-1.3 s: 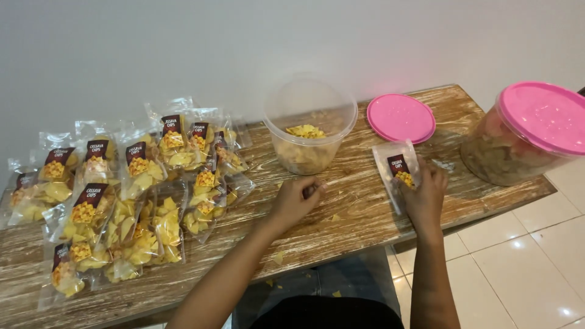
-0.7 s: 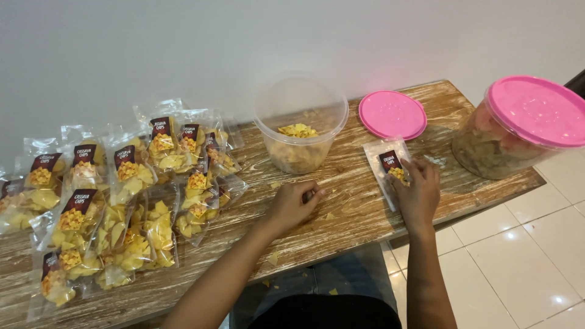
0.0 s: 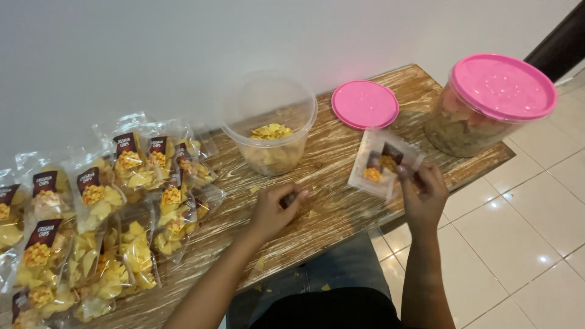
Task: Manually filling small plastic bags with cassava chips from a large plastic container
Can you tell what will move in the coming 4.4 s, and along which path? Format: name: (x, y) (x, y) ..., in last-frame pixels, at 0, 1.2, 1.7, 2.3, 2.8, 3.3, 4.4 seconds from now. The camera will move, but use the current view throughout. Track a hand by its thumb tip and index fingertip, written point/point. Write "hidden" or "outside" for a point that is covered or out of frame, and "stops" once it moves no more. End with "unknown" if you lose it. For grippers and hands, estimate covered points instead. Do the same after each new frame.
empty clear plastic bag with brown label: (395, 159) (279, 192) (278, 193) (277, 193) (242, 195) (241, 182) (268, 171)
left hand: (306, 197)/(304, 198) (279, 179)/(279, 190) (284, 183)/(279, 192) (281, 181)/(277, 190) (274, 168)/(280, 182) (278, 169)/(279, 176) (315, 202)/(298, 187)
right hand: (400, 168)/(407, 162) (276, 199)/(288, 198) (277, 193)/(280, 198) (274, 194)/(280, 197) (282, 177)/(284, 180) (278, 171)/(276, 176) (284, 175)/(288, 173)

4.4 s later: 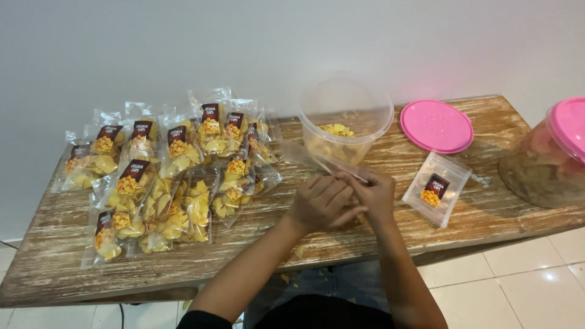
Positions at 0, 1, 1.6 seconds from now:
empty clear plastic bag with brown label: (327, 167) (336, 192) (345, 192)
left hand: (368, 207)/(354, 189) (346, 189)/(337, 179) (367, 200)/(351, 171)
right hand: (340, 175)/(344, 174) (332, 131)/(336, 126) (330, 156)/(316, 141)

